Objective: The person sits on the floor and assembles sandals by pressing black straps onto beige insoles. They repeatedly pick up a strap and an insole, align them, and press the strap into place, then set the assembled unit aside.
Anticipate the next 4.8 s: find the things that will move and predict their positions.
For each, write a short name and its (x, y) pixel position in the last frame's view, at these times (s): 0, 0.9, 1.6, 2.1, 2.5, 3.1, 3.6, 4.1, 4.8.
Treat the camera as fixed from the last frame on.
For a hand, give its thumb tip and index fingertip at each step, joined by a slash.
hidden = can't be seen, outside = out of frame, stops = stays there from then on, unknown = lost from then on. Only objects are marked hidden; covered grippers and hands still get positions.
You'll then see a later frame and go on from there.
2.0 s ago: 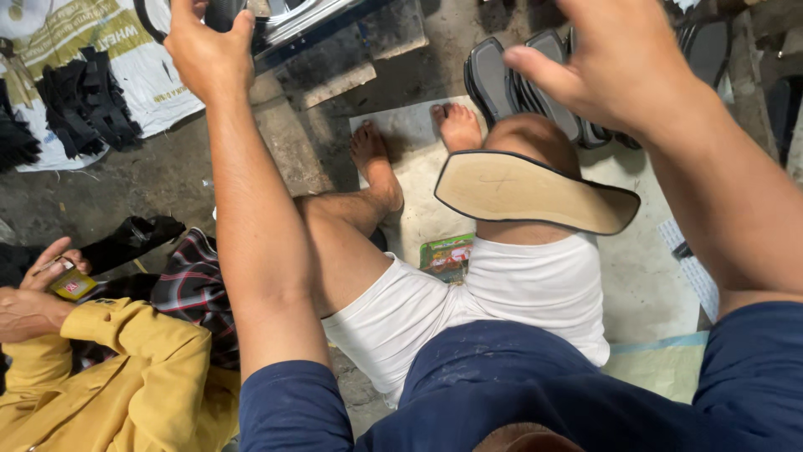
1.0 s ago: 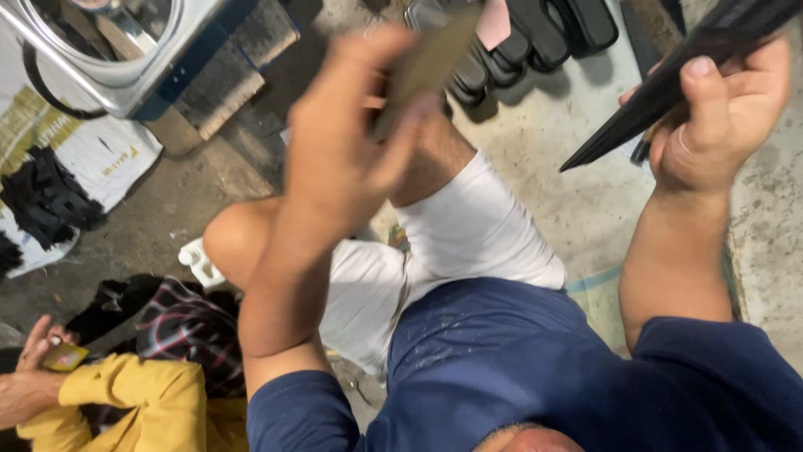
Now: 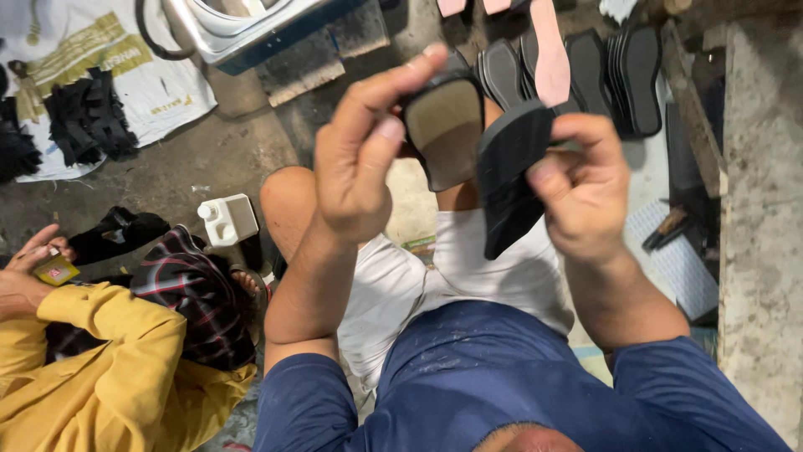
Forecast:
beige insole with black rim: (445, 128) (443, 111) (435, 118) (424, 119) (444, 149) (461, 155) (449, 171) (456, 156) (469, 127)
black ribbed rubber outsole: (512, 176) (461, 177) (454, 179) (444, 181) (415, 174) (483, 183) (466, 205) (466, 207) (463, 164)
left hand: (387, 123)/(413, 83) (394, 154)/(415, 113) (432, 165)/(400, 106) (420, 161)/(401, 119) (366, 150)/(339, 111) (459, 279)/(455, 210) (469, 245)/(457, 188) (471, 214)/(448, 155) (473, 166)/(462, 113)
right hand: (542, 163)/(558, 131) (490, 159)/(504, 130) (484, 167)/(492, 131) (469, 174)/(477, 137) (469, 210)/(471, 169) (508, 126)/(505, 112) (473, 149)/(481, 142) (474, 155)/(487, 145) (487, 149)/(511, 122)

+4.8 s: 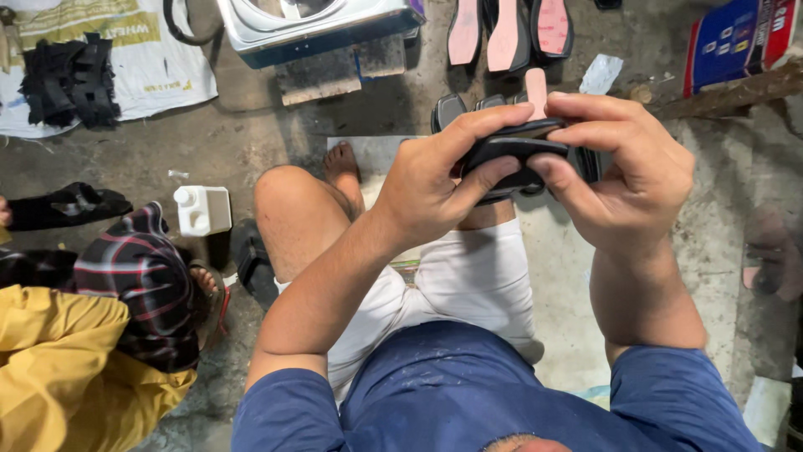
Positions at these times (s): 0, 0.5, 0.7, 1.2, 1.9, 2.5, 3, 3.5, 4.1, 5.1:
beige insole with black rim: (517, 128) (517, 114) (516, 92) (526, 106) hidden hidden hidden hidden hidden hidden
black ribbed rubber outsole: (508, 161) (503, 152) (505, 136) (516, 136) (422, 148) (447, 171) (465, 167) (473, 168) (482, 181) (572, 174)
left hand: (516, 164)/(521, 111) (507, 143)/(509, 96) (495, 134)/(492, 88) (493, 138)/(487, 104) (385, 138)/(353, 115) (477, 182)/(489, 159) (485, 179)/(486, 166) (487, 179)/(487, 168) (463, 185)/(469, 172) (562, 220)/(577, 195)
right hand: (533, 150)/(562, 128) (537, 133)/(564, 114) (533, 123)/(556, 106) (563, 164)/(606, 128) (467, 198)/(484, 166) (492, 185)/(500, 169) (503, 190)/(507, 173) (517, 197)/(517, 181) (512, 209)/(506, 193) (594, 252)/(597, 218)

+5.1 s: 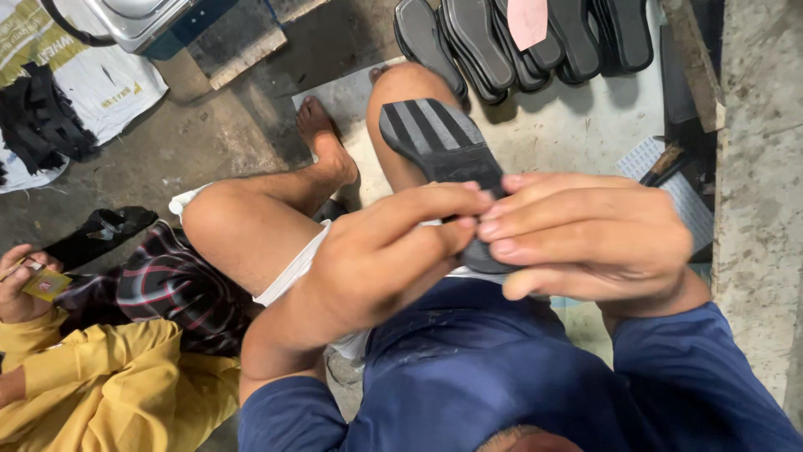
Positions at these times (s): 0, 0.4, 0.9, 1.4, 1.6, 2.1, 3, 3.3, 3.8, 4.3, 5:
black ribbed rubber outsole: (462, 182) (417, 206) (405, 203) (374, 212) (376, 207) (373, 202) (375, 192) (383, 182) (387, 172) (389, 173) (409, 165)
left hand: (466, 246)/(469, 219) (403, 284)/(375, 265) (392, 286)/(343, 262) (393, 252)/(360, 233) (387, 246)/(361, 236) (380, 239)/(363, 220) (377, 216)/(362, 194) (387, 205)/(375, 182) (402, 191)/(389, 158) (397, 189)/(387, 158) (395, 184)/(397, 152)
right hand: (507, 291)/(505, 241) (426, 316)/(401, 279) (382, 287)/(365, 263) (382, 235)/(378, 218) (388, 232)/(385, 218) (384, 234)/(382, 216) (398, 201)/(399, 184) (417, 185)/(415, 172) (419, 172)/(421, 157) (432, 159)/(436, 150) (460, 136)/(455, 129)

